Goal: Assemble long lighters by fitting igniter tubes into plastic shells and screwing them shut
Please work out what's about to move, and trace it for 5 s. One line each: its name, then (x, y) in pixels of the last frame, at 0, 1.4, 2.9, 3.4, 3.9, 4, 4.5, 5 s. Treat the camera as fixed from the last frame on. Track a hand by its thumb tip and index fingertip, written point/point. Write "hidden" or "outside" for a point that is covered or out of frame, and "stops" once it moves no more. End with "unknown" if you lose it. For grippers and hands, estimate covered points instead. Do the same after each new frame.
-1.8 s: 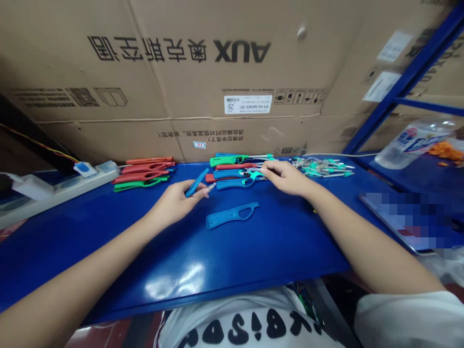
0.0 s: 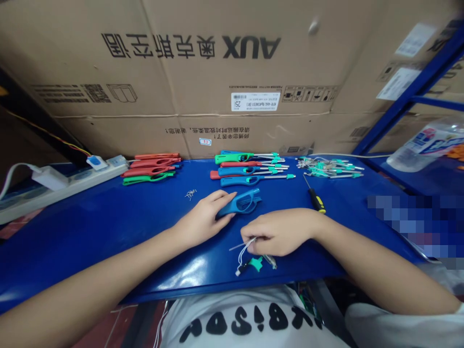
blue lighter shell: (239, 203) (151, 181) (137, 186) stops
blue lighter shell: (239, 181) (239, 181) (242, 225) (235, 211) (212, 175) (205, 174) (225, 204) (211, 195)
igniter tube with wires: (254, 255) (315, 162) hidden hidden hidden hidden hidden hidden
left hand: (233, 213)/(241, 195) (144, 185)/(153, 178) (241, 232)/(247, 221) (238, 220)/(238, 208) (217, 190)/(215, 184) (215, 189)/(211, 182) (225, 210)/(220, 212) (235, 198)/(229, 202)
right hand: (252, 257)/(259, 253) (310, 155)/(309, 150) (252, 236)/(252, 223) (242, 224)/(242, 207) (243, 199)/(246, 205) (244, 198)/(248, 205) (248, 201)/(260, 207) (227, 216)/(242, 203)

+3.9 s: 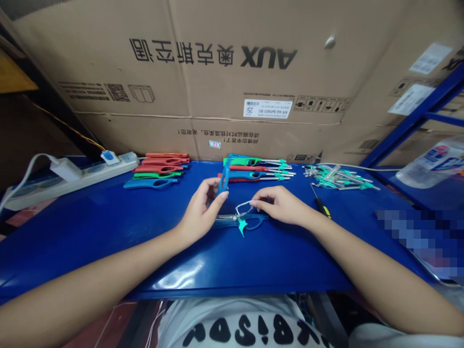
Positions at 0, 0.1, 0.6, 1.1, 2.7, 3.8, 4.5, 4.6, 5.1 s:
blue lighter shell: (224, 178) (217, 176) (233, 206) (222, 197) (213, 210) hidden (160, 155) stops
blue lighter shell: (244, 175) (244, 175) (244, 175) (244, 175) (244, 175) (233, 209) (242, 228) (242, 229) (241, 219)
igniter tube with wires: (246, 208) (247, 203) (251, 206) (242, 201) (324, 173) hidden hidden hidden hidden
left hand: (226, 193)/(225, 187) (224, 191)/(220, 184) (232, 212)/(227, 214) (245, 202)/(237, 205) (187, 208)/(206, 203) unknown
right hand: (251, 203)/(253, 209) (252, 202)/(255, 210) (256, 205)/(268, 212) (235, 219)/(250, 207) (324, 174)/(319, 163) (249, 223)/(249, 214) (246, 241)/(247, 228) (245, 241)/(247, 228) (248, 234)/(251, 217)

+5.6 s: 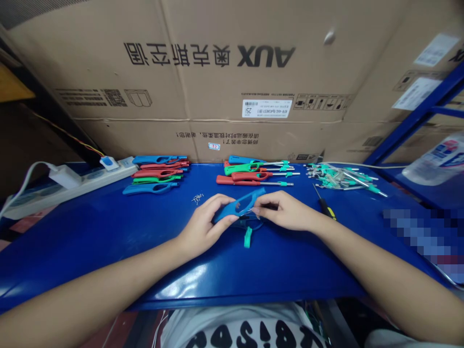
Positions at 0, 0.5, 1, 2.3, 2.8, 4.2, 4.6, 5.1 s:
blue lighter shell: (239, 206) (234, 210) hidden (232, 216) (231, 218) (150, 197) (148, 196) (138, 199)
red lighter shell: (236, 181) (236, 181) (236, 181) (236, 181) (236, 181) (238, 184) (240, 203) (241, 217)
igniter tube with wires: (257, 209) (252, 206) (279, 170) (246, 250) (290, 164) hidden hidden hidden
right hand: (254, 210)/(256, 218) (253, 205)/(260, 214) (277, 169)/(282, 182) (259, 252)/(251, 253) (284, 177)/(289, 180) (267, 194)/(262, 194) (269, 201)/(270, 199) (269, 208)/(274, 215)

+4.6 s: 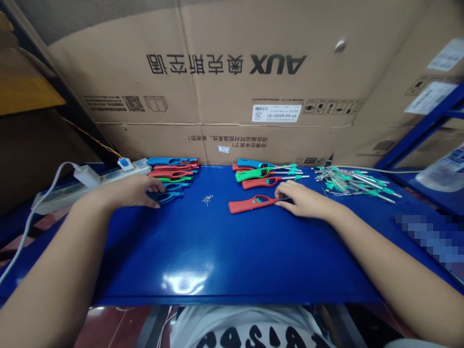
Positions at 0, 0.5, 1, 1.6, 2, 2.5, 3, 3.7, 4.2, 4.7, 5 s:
red lighter shell: (252, 204) (253, 218) (261, 219) (266, 221) (263, 221) (262, 208) (255, 209) (235, 193) (246, 202) (252, 206) (251, 206)
igniter tube with wires: hidden hidden hidden hidden hidden (284, 213) (274, 202) (300, 174) (265, 209) (265, 217) (297, 181)
left hand: (158, 204)/(163, 194) (240, 227)/(246, 207) (258, 226)/(260, 217) (264, 228)/(265, 218) (265, 231)/(265, 219) (263, 218)/(260, 212) (261, 220)/(254, 216) (242, 200)/(236, 202) (270, 205)/(264, 210) (257, 224)/(255, 215) (255, 223)/(255, 209)
right hand: (278, 203)/(279, 201) (279, 210)/(284, 217) (262, 231)/(267, 216) (268, 234)/(275, 220) (270, 236)/(272, 216) (273, 217)/(274, 218) (276, 200)/(274, 203) (301, 176)/(309, 186) (260, 216)/(261, 205) (271, 221)/(273, 224) (305, 185)/(297, 185)

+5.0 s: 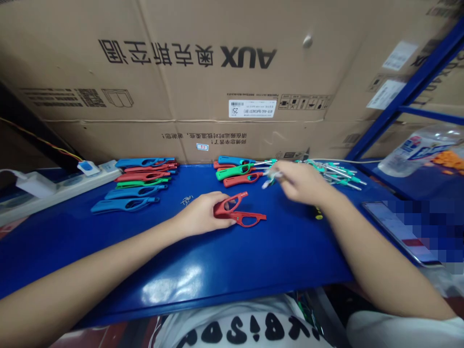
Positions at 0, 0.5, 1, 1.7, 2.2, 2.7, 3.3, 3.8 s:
red lighter shell: (229, 205) (243, 220) (163, 186) (127, 177) (119, 185) stops
red lighter shell: (241, 180) (241, 180) (240, 180) (234, 222) (234, 219) (222, 197) (224, 212) (202, 185)
igniter tube with wires: (274, 176) (316, 169) hidden hidden hidden hidden hidden hidden
igniter tube with wires: hidden hidden hidden hidden hidden (242, 205) (246, 205) (263, 183)
left hand: (234, 222)/(235, 208) (230, 224)/(242, 209) (153, 193)/(165, 184) (171, 175)/(174, 167) (236, 226)/(237, 215) (224, 207)/(225, 201) (227, 218)/(224, 219) (214, 197)/(208, 199)
right hand: (281, 180)/(274, 180) (327, 170)/(320, 167) (255, 189)/(250, 176) (253, 232)/(253, 216) (245, 231)/(244, 216) (245, 203)/(249, 211) (252, 200)/(244, 205) (260, 179)/(268, 190)

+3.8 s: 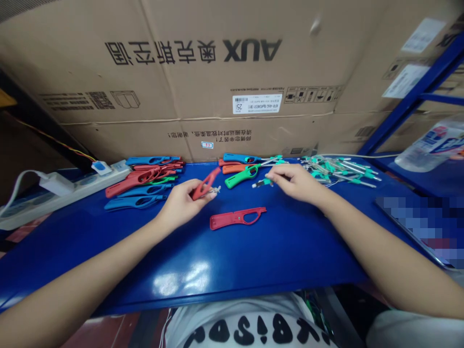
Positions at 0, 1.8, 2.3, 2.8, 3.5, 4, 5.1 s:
red lighter shell: (207, 183) (192, 209) (143, 193) (139, 194) (132, 195) stops
green lighter shell: (241, 176) (241, 176) (241, 178) (250, 195) (255, 195) (253, 186) (223, 167)
igniter tube with wires: (268, 180) (332, 164) hidden hidden hidden hidden hidden
left hand: (220, 194)/(213, 196) (174, 216)/(187, 208) (128, 197)/(140, 189) (177, 197)/(180, 187) (249, 202)/(254, 195) (249, 198)/(249, 186) (229, 176)/(234, 180)
right hand: (265, 176)/(274, 186) (332, 149)/(334, 145) (260, 183)/(253, 169) (258, 197)/(257, 187) (259, 203)/(259, 191) (265, 182)/(263, 185) (263, 191)/(264, 197)

